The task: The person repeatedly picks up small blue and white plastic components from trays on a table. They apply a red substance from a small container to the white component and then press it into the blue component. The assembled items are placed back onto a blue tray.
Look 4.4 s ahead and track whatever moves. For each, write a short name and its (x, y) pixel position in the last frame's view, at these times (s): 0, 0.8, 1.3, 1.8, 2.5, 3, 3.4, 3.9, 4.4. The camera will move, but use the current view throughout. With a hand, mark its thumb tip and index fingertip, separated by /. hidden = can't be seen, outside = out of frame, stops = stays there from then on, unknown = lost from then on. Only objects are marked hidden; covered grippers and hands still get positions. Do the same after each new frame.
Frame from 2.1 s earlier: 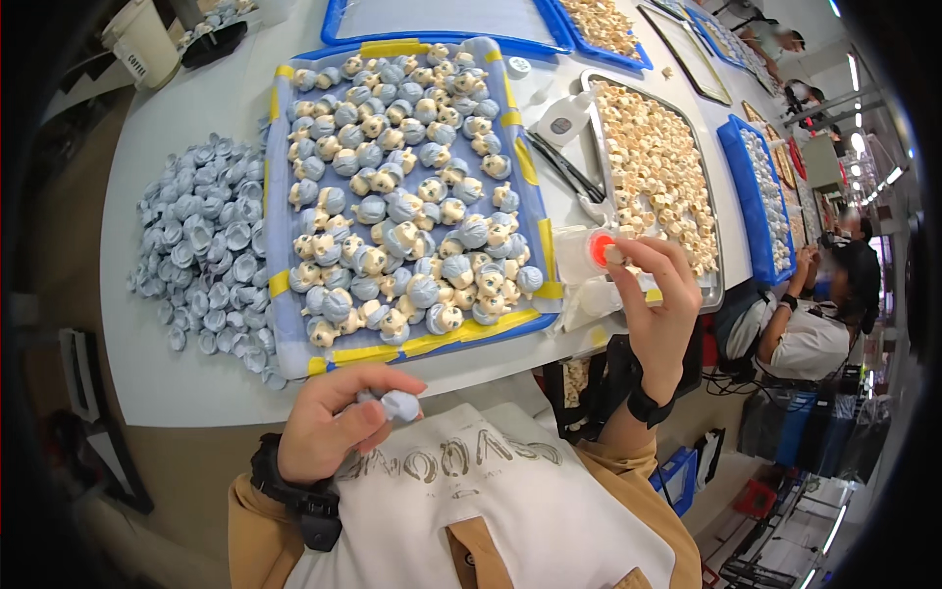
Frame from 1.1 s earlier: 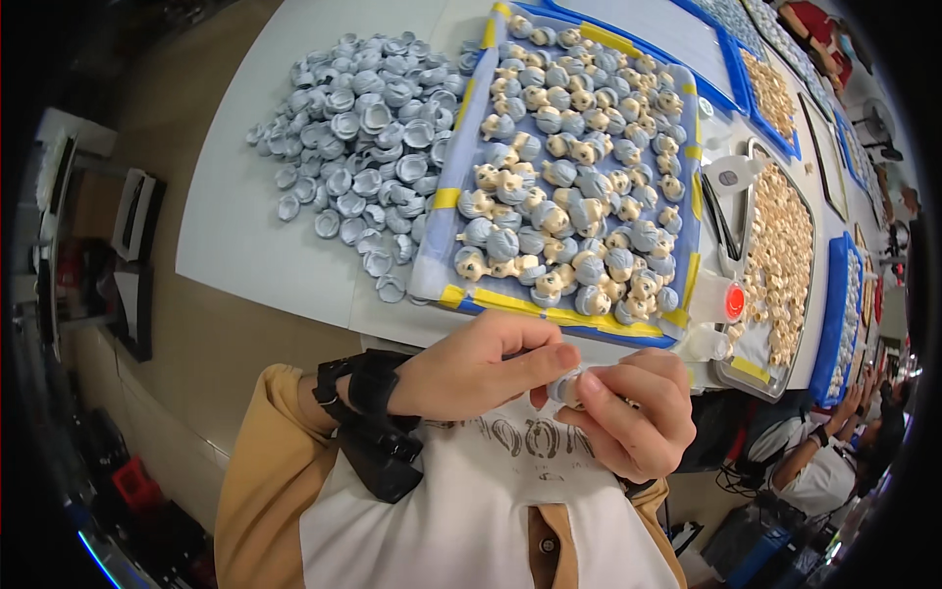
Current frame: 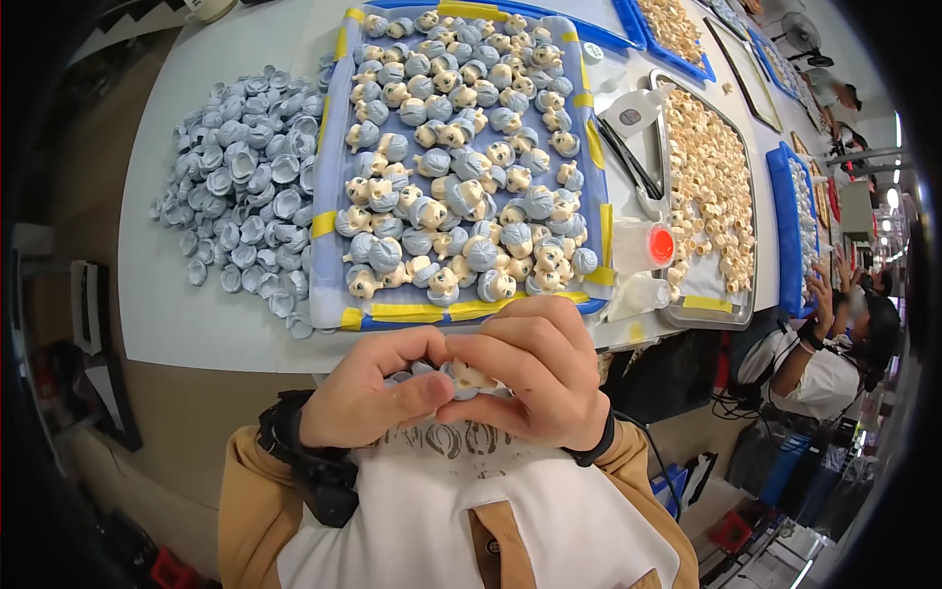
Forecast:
light blue plastic shell: (465, 392) (468, 385) (467, 366) hidden hidden hidden hidden hidden hidden
white plastic doll head: (468, 374) (468, 368) (466, 347) hidden hidden hidden hidden hidden hidden
light blue plastic shell: hidden hidden hidden hidden (333, 416) (400, 382) (395, 375) (390, 367) (366, 350)
white plastic doll head: hidden hidden hidden hidden hidden (425, 370) (518, 328) (608, 282) (667, 249)
left hand: (447, 381)/(469, 360) (445, 358)/(469, 388) (438, 340)/(465, 379) (386, 361)/(387, 340) (370, 434)/(377, 414) (450, 404)/(446, 388) (455, 406)/(466, 397) (390, 386)/(419, 368) (367, 380)/(400, 322)
right hand: (446, 409)/(463, 341) (445, 413)/(456, 336) (435, 390)/(456, 327) (491, 293)/(509, 205) (742, 285)/(752, 276) (446, 402)/(427, 366) (470, 409)/(454, 370) (647, 337)/(668, 307) (669, 259)/(679, 237)

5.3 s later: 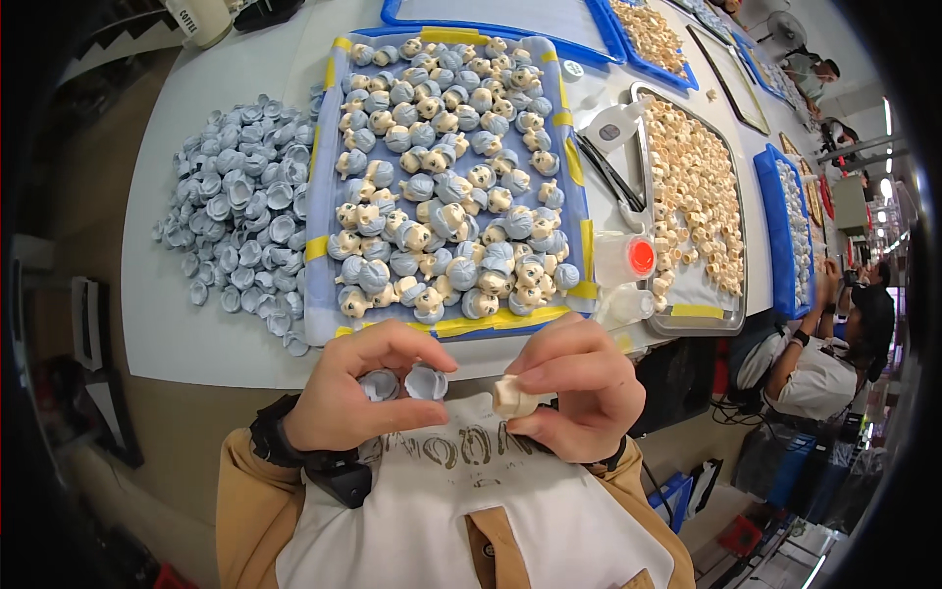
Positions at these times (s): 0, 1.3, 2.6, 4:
light blue plastic shell: (425, 384) (436, 419) hidden hidden
white plastic doll head: (512, 396) (444, 409) hidden hidden
light blue plastic shell: (378, 386) (385, 405) (409, 386) hidden
left hand: (442, 413)/(450, 360) (453, 444)/(455, 339) (436, 430)/(446, 394) (415, 374)/(433, 405)
right hand: (501, 421)/(529, 376) (437, 437)/(437, 387) (677, 348)/(685, 332) (467, 418)/(454, 392)

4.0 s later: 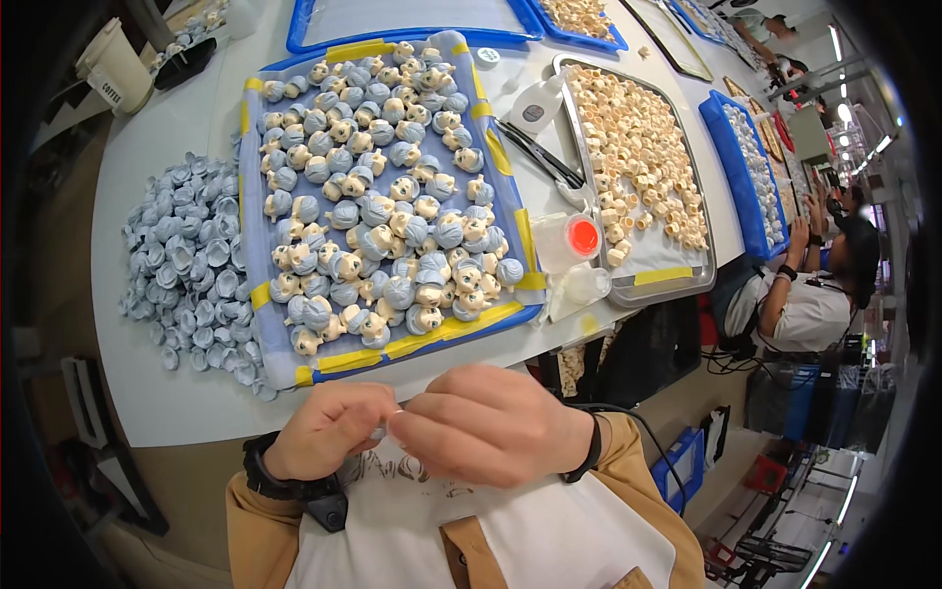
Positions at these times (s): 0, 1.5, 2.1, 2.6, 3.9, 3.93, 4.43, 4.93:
light blue plastic shell: hidden (401, 391) (389, 409) hidden hidden hidden hidden hidden
white plastic doll head: hidden (461, 405) (393, 395) hidden hidden hidden hidden hidden
light blue plastic shell: hidden (340, 404) (329, 413) hidden hidden hidden hidden (369, 404)
white plastic doll head: hidden hidden hidden hidden (374, 393) (375, 394) (510, 311) (618, 237)
left hand: (368, 403)/(398, 426) (399, 417)/(389, 355) (380, 406)/(384, 337) (363, 458)/(383, 448) (349, 396)/(391, 379) (347, 395)/(392, 380) (352, 404)/(395, 411) (347, 401)/(376, 364)
right hand: (428, 435)/(405, 415) (476, 406)/(483, 381) (394, 421)/(394, 379) (424, 318)/(423, 253) (407, 426)/(383, 393) (407, 423)/(384, 388) (407, 423)/(379, 389) (628, 250)/(634, 222)

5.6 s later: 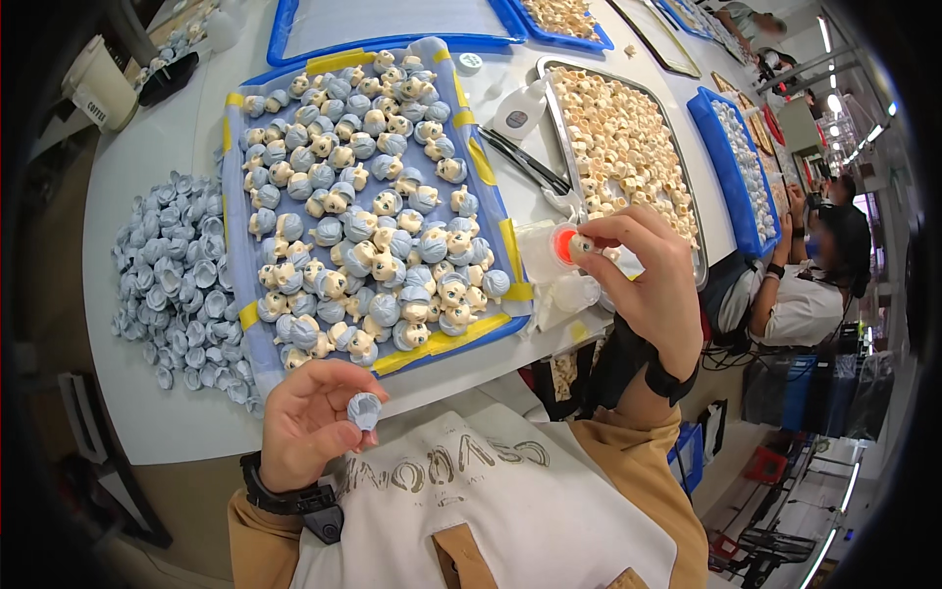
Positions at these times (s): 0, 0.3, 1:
light blue plastic shell: (364, 411) (366, 411) (382, 400)
white plastic doll head: (583, 246) (582, 247) (558, 309)
left hand: (354, 431)/(358, 372) (357, 430)/(360, 378) (369, 420)/(379, 371)
right hand: (585, 255)/(594, 237) (584, 255)/(593, 237) (556, 324)/(578, 293)

